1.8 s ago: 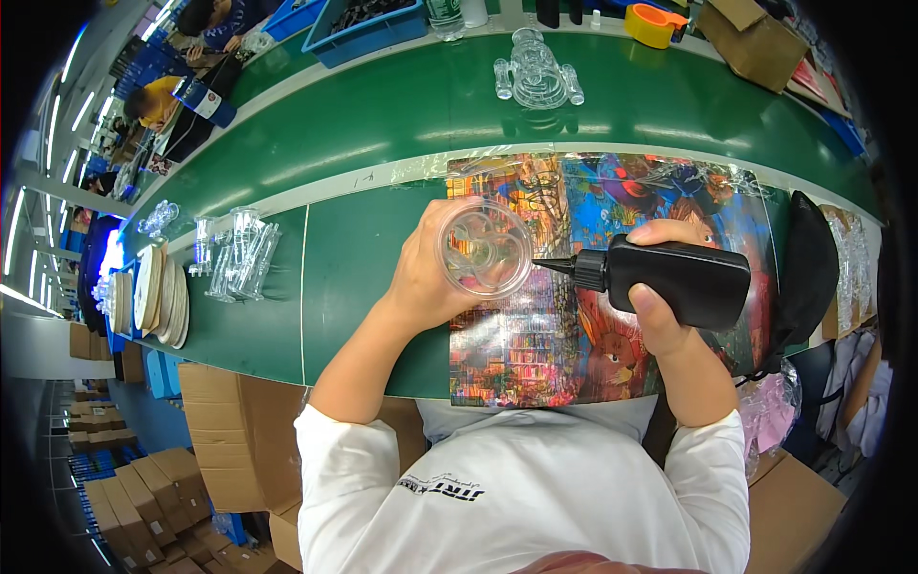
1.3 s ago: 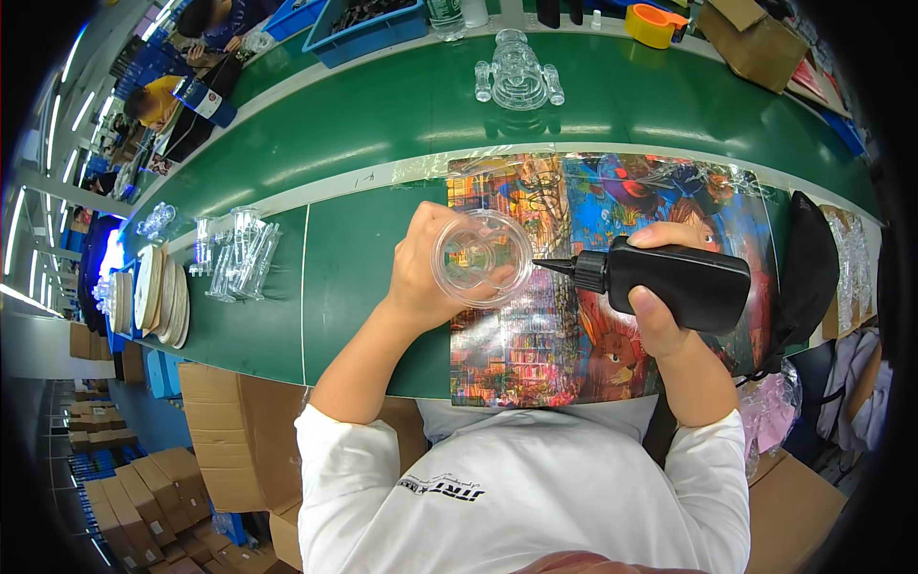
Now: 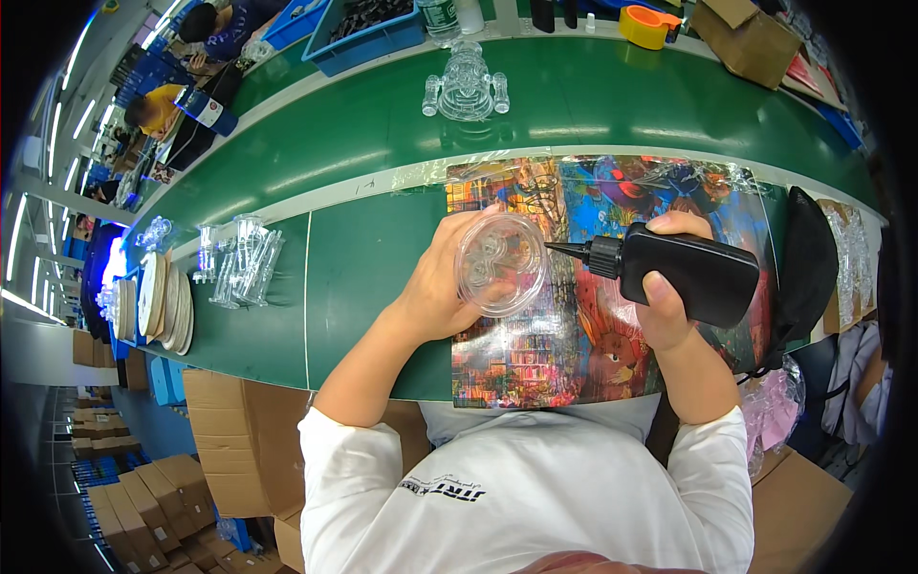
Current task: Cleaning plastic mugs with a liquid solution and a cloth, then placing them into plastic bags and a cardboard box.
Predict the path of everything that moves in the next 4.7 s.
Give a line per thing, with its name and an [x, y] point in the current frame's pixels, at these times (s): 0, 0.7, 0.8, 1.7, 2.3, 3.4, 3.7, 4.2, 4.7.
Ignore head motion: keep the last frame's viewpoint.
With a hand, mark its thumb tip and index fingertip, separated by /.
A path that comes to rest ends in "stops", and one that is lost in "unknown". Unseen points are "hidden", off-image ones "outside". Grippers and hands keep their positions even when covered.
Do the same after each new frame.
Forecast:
black glue bottle: [677, 274] [677, 281] [677, 281] [676, 291] [671, 295] [664, 267] [646, 197] [546, 236] [551, 231]
clear plastic nutcracker legs: [501, 263] [495, 264] [494, 264] [485, 269] [479, 262] [489, 247] [475, 223] [477, 199] [592, 205]
left hand: [509, 286]/[492, 213] [508, 286]/[475, 203] [508, 288]/[474, 203] [502, 291]/[471, 212] [502, 290]/[473, 220] [487, 287]/[476, 221] [485, 255]/[471, 197] [487, 241]/[470, 174] [368, 93]/[348, 75]
right hand: [648, 286]/[658, 223] [649, 296]/[651, 232] [648, 298]/[651, 233] [647, 305]/[646, 248] [638, 301]/[653, 242] [651, 278]/[648, 204] [644, 208]/[621, 165] [577, 237]/[546, 196] [555, 251]/[572, 202]

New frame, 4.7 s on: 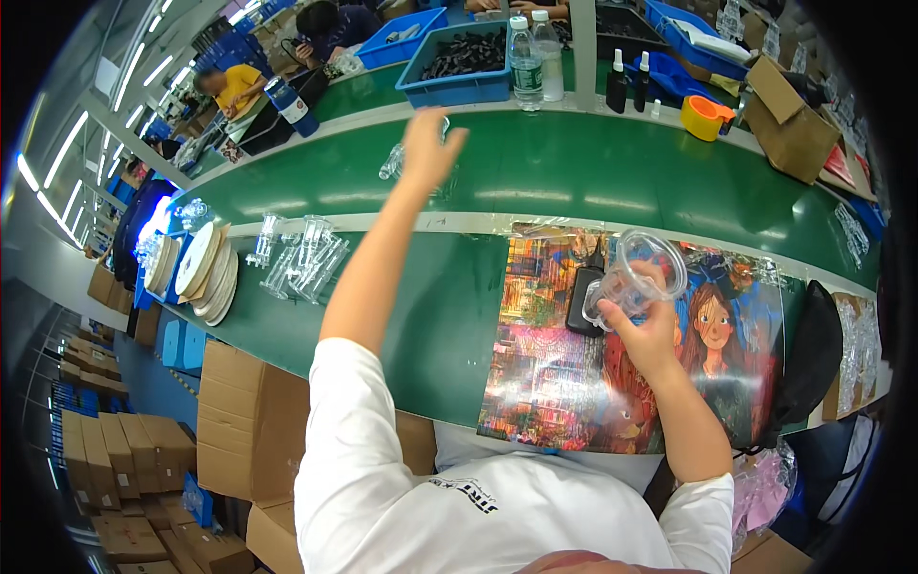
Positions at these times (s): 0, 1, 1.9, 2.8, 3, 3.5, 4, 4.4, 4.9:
clear plastic nutcracker legs: [634, 278] [637, 276] [618, 309] [572, 356] [573, 359] [574, 359] [579, 357] [568, 344] [575, 353]
clear plastic nutcracker body: [410, 155] [459, 108] [554, 171] [491, 244] [491, 246] [495, 245] [507, 241] [500, 257] [496, 265]
left hand: [461, 139]/[446, 117] [448, 113]/[431, 99] [461, 107]/[485, 100] [361, 131]/[457, 81] [360, 133]/[454, 82] [363, 134]/[455, 86] [377, 145]/[465, 85] [389, 171]/[466, 82] [372, 208]/[452, 96]
right hand: [598, 312]/[618, 273] [601, 311]/[614, 275] [589, 323]/[607, 287] [572, 364]/[556, 336] [573, 368]/[554, 343] [572, 369]/[555, 344] [581, 365]/[559, 336] [579, 361]/[559, 324] [582, 374]/[573, 324]

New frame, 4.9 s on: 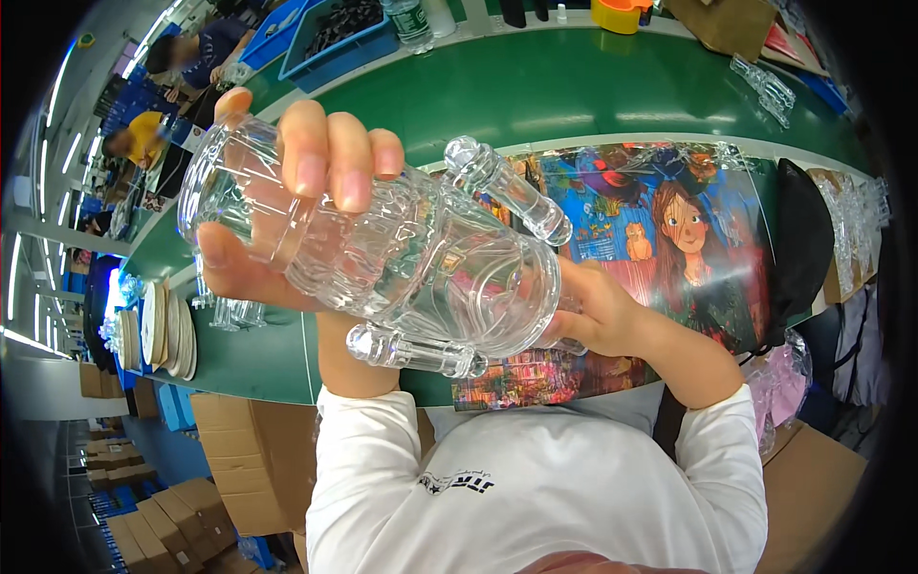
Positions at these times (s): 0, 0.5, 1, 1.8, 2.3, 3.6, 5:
black glue bottle: [534, 230] [534, 230] [534, 230] [534, 230] [573, 189] [546, 242] [631, 247]
clear plastic nutcracker legs: [525, 304] [531, 305] [333, 125] [244, 170] stops
clear plastic nutcracker body: [380, 244] [386, 242] [399, 65] [335, 130] stops
clear plastic nutcracker legs: [252, 294] [252, 294] [252, 294] [252, 294] [251, 285] [489, 253] [468, 241]
left hand: [190, 256]/[223, 87] [189, 236]/[220, 95] [463, 62]/[429, 10] [413, 160]/[400, 122] [273, 283]/[255, 268] [450, 207]/[489, 198] [494, 252]/[470, 202]
right hand: [534, 333]/[513, 273] [538, 307]/[508, 271] [573, 222]/[548, 204] [548, 232]/[509, 225] [557, 209]/[556, 162] [563, 208]/[517, 218] [602, 252]/[619, 196]

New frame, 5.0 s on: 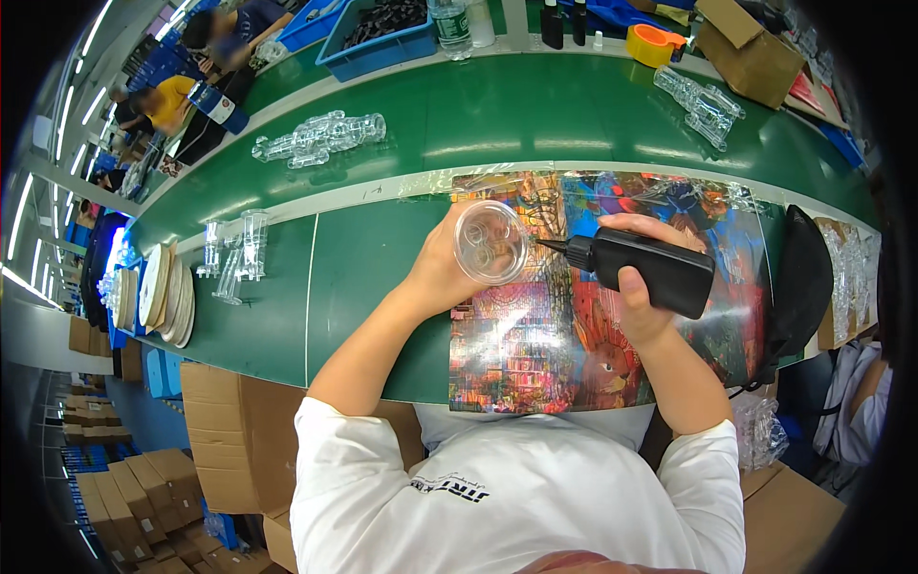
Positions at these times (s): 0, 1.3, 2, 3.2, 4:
clear plastic nutcracker legs: [491, 243] [493, 248] [492, 242] [488, 243] [504, 229]

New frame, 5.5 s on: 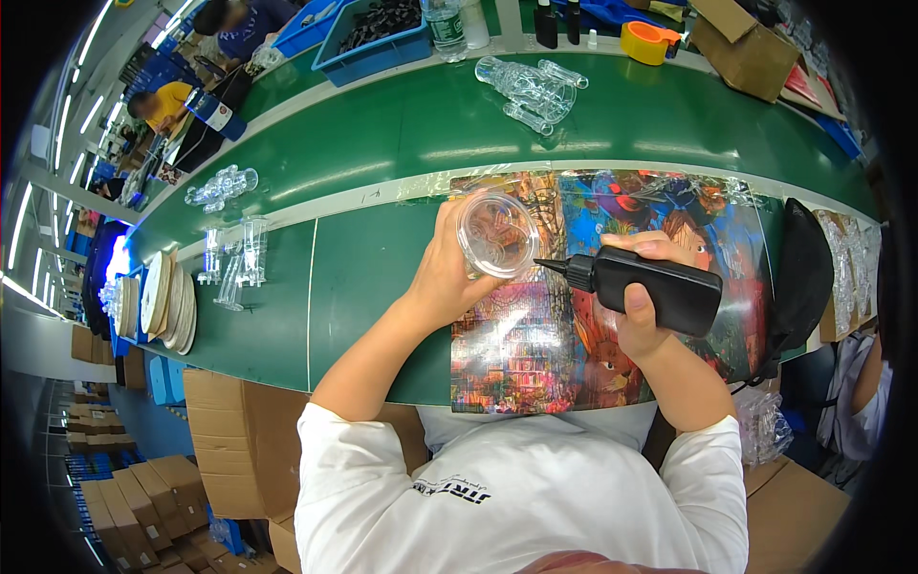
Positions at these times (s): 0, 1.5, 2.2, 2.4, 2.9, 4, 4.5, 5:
black glue bottle: [648, 288] [652, 288] [537, 256] [532, 267] stops
clear plastic nutcracker legs: [496, 237] [504, 231] [394, 189] [518, 205] [612, 208] [541, 238] [544, 241] [543, 246]
clear plastic nutcracker body: [531, 92] [531, 92] [531, 92] [531, 92] [531, 92] [434, 76] [498, 87] [510, 97]
left hand: [507, 270]/[482, 192] [511, 269]/[485, 209] [425, 203]/[367, 170] [534, 252]/[499, 176] [391, 91]/[367, 99] [393, 88]/[406, 70] [489, 142]/[452, 67] [500, 156]/[461, 68]
right hand: [627, 293]/[640, 243] [633, 305]/[648, 245] [560, 249]/[523, 225] [556, 264]/[539, 210] [575, 237]/[596, 188] [538, 278]/[542, 248] [541, 278]/[548, 254] [542, 286]/[546, 251]

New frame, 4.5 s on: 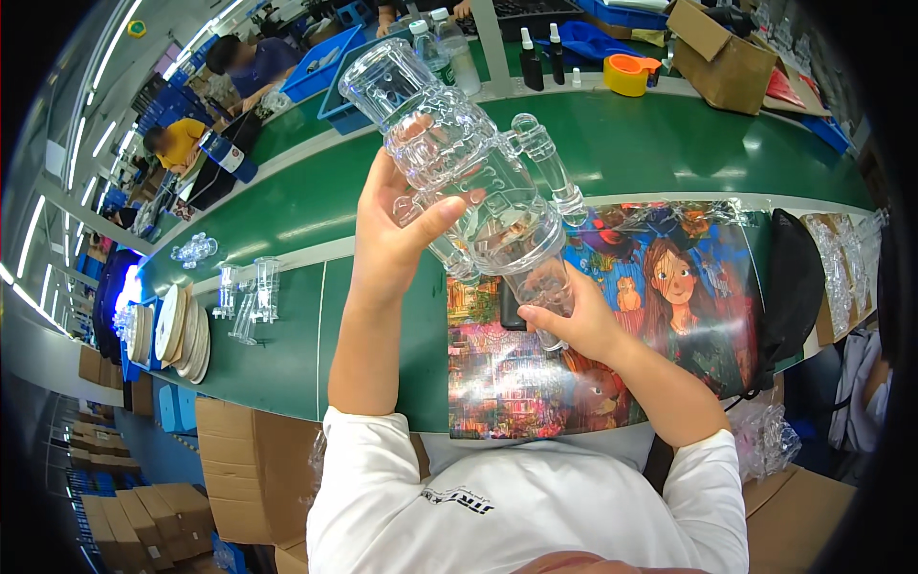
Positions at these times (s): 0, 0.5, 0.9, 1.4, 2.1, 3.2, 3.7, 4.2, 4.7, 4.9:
black glue bottle: [512, 304] [512, 304] [512, 304] [512, 304] [512, 304] [512, 304] [512, 304] [548, 253] [595, 237] [615, 247]
clear plastic nutcracker legs: [534, 278] [534, 282] [525, 293] [503, 345] [504, 361] [356, 175] [349, 178] [319, 196] stops
clear plastic nutcracker body: [456, 158] [470, 163] [443, 191] [358, 279] [375, 311] [434, 149] [426, 163] [382, 181] stops
clear plastic nutcracker legs: [265, 290] [265, 290] [265, 290] [265, 290] [265, 290] [265, 290] [265, 290] [261, 288] [417, 243] [461, 280]
left hand: [461, 198]/[433, 130] [472, 209]/[441, 129] [438, 228]/[421, 137] [289, 301]/[325, 144] [275, 331]/[293, 170] [487, 166]/[480, 123] [473, 161]/[464, 120] [280, 274]/[254, 273] [440, 265]/[404, 222] [478, 306]/[456, 253]
right hand: [523, 312]/[531, 290] [525, 319]/[530, 288] [519, 335]/[523, 295] [510, 393]/[492, 321] [513, 406]/[489, 344] [539, 293]/[502, 287] [540, 296]/[503, 293] [551, 260]/[551, 227] [605, 225]/[591, 212] [612, 234]/[605, 209]

